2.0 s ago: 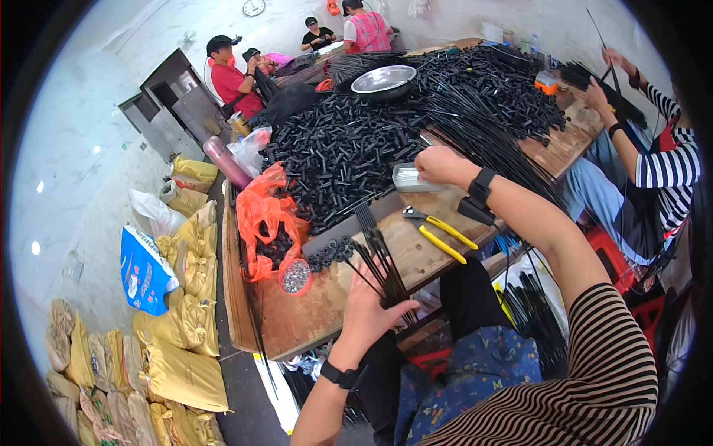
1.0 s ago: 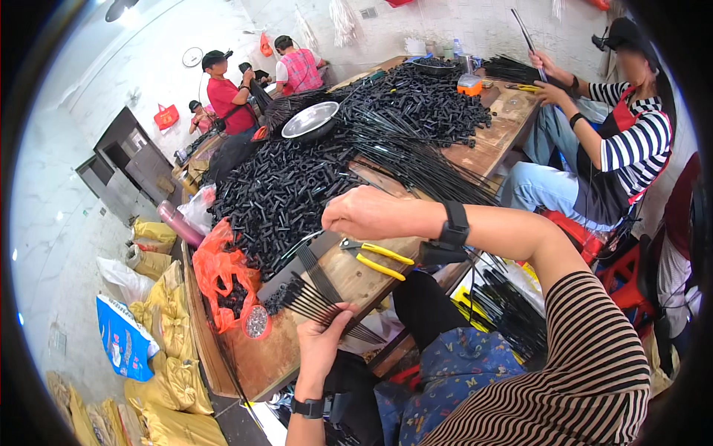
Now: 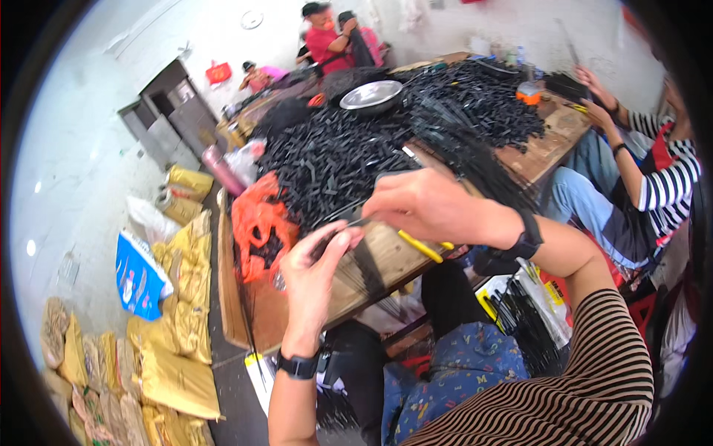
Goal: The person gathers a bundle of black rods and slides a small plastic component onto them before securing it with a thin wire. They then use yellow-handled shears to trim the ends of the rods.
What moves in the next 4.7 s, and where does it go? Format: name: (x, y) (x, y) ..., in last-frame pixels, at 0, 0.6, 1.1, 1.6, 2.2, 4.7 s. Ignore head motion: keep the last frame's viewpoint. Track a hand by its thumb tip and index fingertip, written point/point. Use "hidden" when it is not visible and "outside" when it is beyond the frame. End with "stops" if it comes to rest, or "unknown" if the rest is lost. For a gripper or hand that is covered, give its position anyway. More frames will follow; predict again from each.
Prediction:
bundle of black rods: (354, 265) (361, 273) (365, 261) (360, 274) (363, 273) (377, 373)
left hand: (343, 235)/(346, 223) (335, 237)/(337, 228) (352, 230)/(351, 218) (355, 235)/(353, 219) (356, 229)/(359, 218) (402, 366)/(398, 382)
right hand: (382, 217)/(377, 214) (375, 218)/(381, 218) (395, 211)/(389, 209) (391, 211)/(381, 208) (389, 210)/(377, 208) (399, 356)/(394, 345)

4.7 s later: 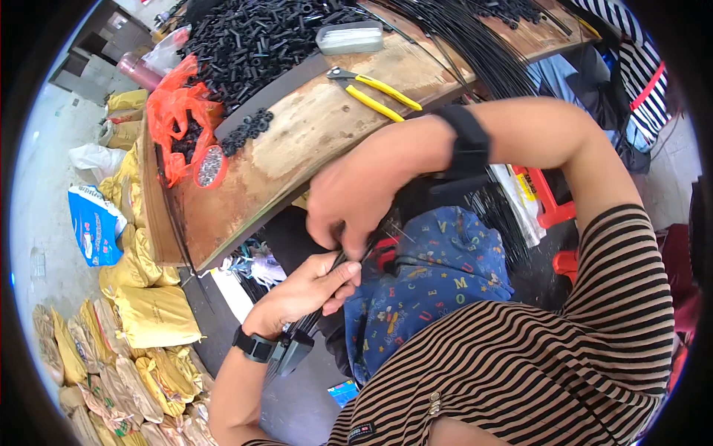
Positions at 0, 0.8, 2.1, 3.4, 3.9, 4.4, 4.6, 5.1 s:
bundle of black rods: (329, 279) (348, 198) (413, 150) (401, 97) (342, 105) (314, 157) (294, 175) (293, 167)
thin metal wire: (399, 231) (366, 168) hidden hidden hidden hidden (241, 153) (280, 122)
left hand: (360, 268)/(357, 288) (340, 254)/(344, 246) unknown
right hand: (354, 256)/(346, 240) (334, 177)/(331, 202) (475, 62)/(459, 83) outside/(425, 21) outside/(350, 8) (265, 138)/(283, 145) (256, 170)/(275, 182) (284, 136)/(279, 159)

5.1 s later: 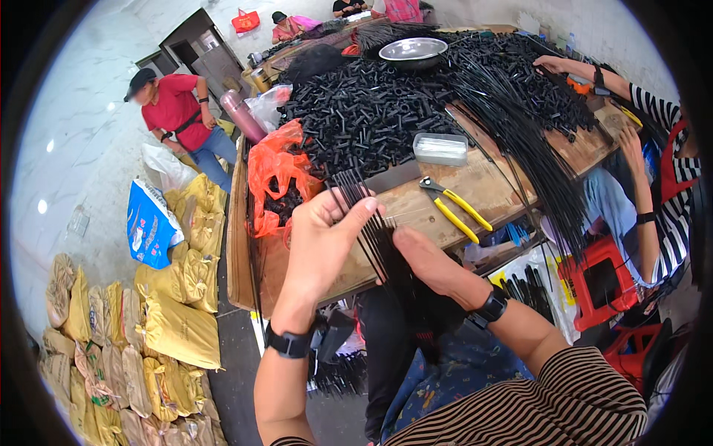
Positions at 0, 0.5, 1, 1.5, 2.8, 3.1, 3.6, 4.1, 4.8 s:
bundle of black rods: (390, 265) (426, 295) (422, 294) (440, 292) (438, 292) (441, 288) (439, 292) (436, 289) (439, 286)
thin metal wire: (382, 223) (377, 238) (371, 240) (398, 225) (409, 229) (408, 227) (408, 229) (410, 228) (418, 230)
left hand: (374, 203)/(375, 199) (359, 232)/(364, 226) (347, 240)/(368, 234) (359, 220)/(361, 216) (340, 159)/(331, 160) (343, 175)/(347, 171) (357, 164)/(355, 156) (356, 154)/(358, 151) (402, 130)/(399, 119)
right hand: (384, 236)/(374, 252) (387, 247)/(385, 261) (385, 242)/(385, 261) (405, 233)/(400, 243) (408, 239)/(405, 248) (408, 238)/(404, 248) (406, 242)/(406, 249) (407, 237)/(407, 253) (408, 242)/(408, 259)

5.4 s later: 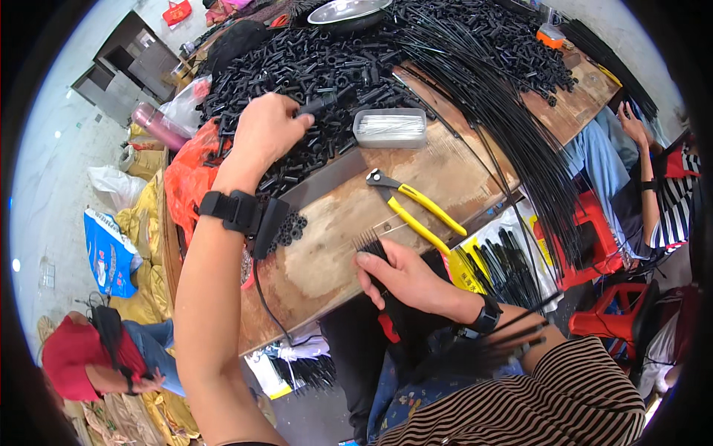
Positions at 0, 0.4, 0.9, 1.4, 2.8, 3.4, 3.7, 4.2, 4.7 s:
bundle of black rods: (408, 318) (407, 316) (406, 315) (403, 318) (386, 343) (388, 336) stops
thin metal wire: (368, 239) (367, 238) (365, 239) (363, 240) (320, 278) (323, 271) (322, 270) (326, 274) (327, 275)
black plastic runner tube: (316, 106) (309, 111) (300, 118) (324, 135) (255, 280) (265, 273) (268, 271) (259, 275) (252, 281)
left hand: (306, 115)/(292, 106) (320, 160)/(312, 148) (300, 128)/(294, 125) (321, 144)/(317, 133) (290, 275)/(279, 263) (298, 269)/(283, 258) (300, 267)/(283, 259) (287, 271)/(280, 257) (280, 278)/(284, 256)
right hand: (360, 258)/(366, 274) (359, 255)/(359, 269) (358, 258)/(365, 275) (357, 258)/(363, 275) (326, 308)/(323, 299) (328, 301)/(348, 298) (328, 301)/(343, 299) (333, 304)/(327, 297) (333, 304)/(328, 298)

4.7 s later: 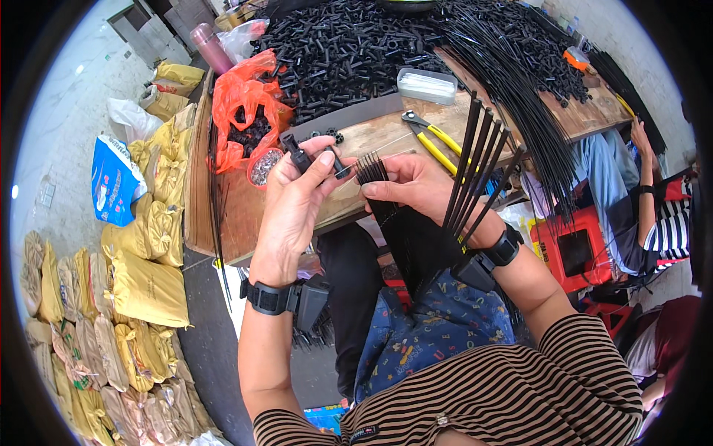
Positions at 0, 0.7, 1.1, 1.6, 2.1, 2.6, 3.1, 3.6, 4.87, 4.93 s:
bundle of black rods: (410, 236) (411, 238) (412, 239) (409, 240) (407, 236) (403, 236) (388, 237) (382, 238) (390, 256) (388, 258)
thin metal wire: (365, 165) (366, 166) (366, 165) (360, 169) (351, 170) (349, 166) (351, 163) hidden hidden hidden
black plastic runner tube: (297, 154) (306, 158) (307, 160) (304, 179) (310, 194) (310, 191) (300, 190) (291, 201) (319, 172) (315, 172)
left hand: (326, 153)/(332, 141) (339, 159)/(337, 143) (340, 160)/(337, 146) (335, 170)/(336, 166) (353, 190)/(341, 154) (351, 187)/(344, 169) (339, 182)/(333, 161) (332, 194)/(330, 171) (320, 155)/(331, 152) (319, 161)/(327, 153)
right hand: (365, 191)/(359, 190) (367, 192)/(360, 191) (367, 193)/(360, 192) (369, 191)/(357, 184) (367, 188)/(360, 185) (365, 194)/(359, 191) (357, 181)/(350, 183) (356, 186)/(348, 196) (356, 198)/(342, 207) (357, 198)/(343, 207)

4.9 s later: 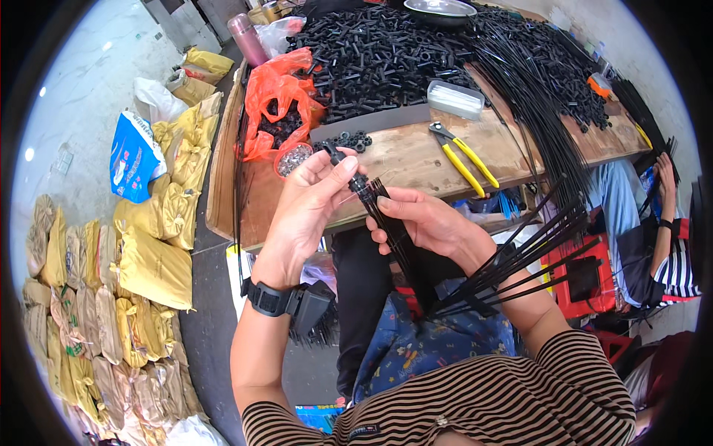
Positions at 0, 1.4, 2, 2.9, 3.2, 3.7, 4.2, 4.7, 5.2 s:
bundle of black rods: (407, 259) (413, 254) (415, 256) (385, 241) (371, 228) (365, 225) (365, 226) (357, 220) (368, 223)
black plastic runner tube: (346, 168) (359, 169) (359, 171) (357, 139) (349, 138) (339, 138) (340, 139) (335, 137) (335, 135)
left hand: (353, 158)/(359, 152) (383, 197)/(378, 170) (368, 189)/(376, 166) (373, 164)/(376, 160) (348, 157)/(361, 159) (337, 153)/(353, 158) (342, 154)/(357, 159) (333, 151)/(341, 155) (345, 150)/(360, 160)
right hand: (383, 198)/(368, 205) (392, 197)/(372, 205) (388, 200)/(371, 207) (371, 179)/(363, 165) (366, 182)/(357, 169) (354, 186)/(344, 173) (358, 187)/(345, 175) (359, 189)/(356, 181) (360, 184)/(355, 180)

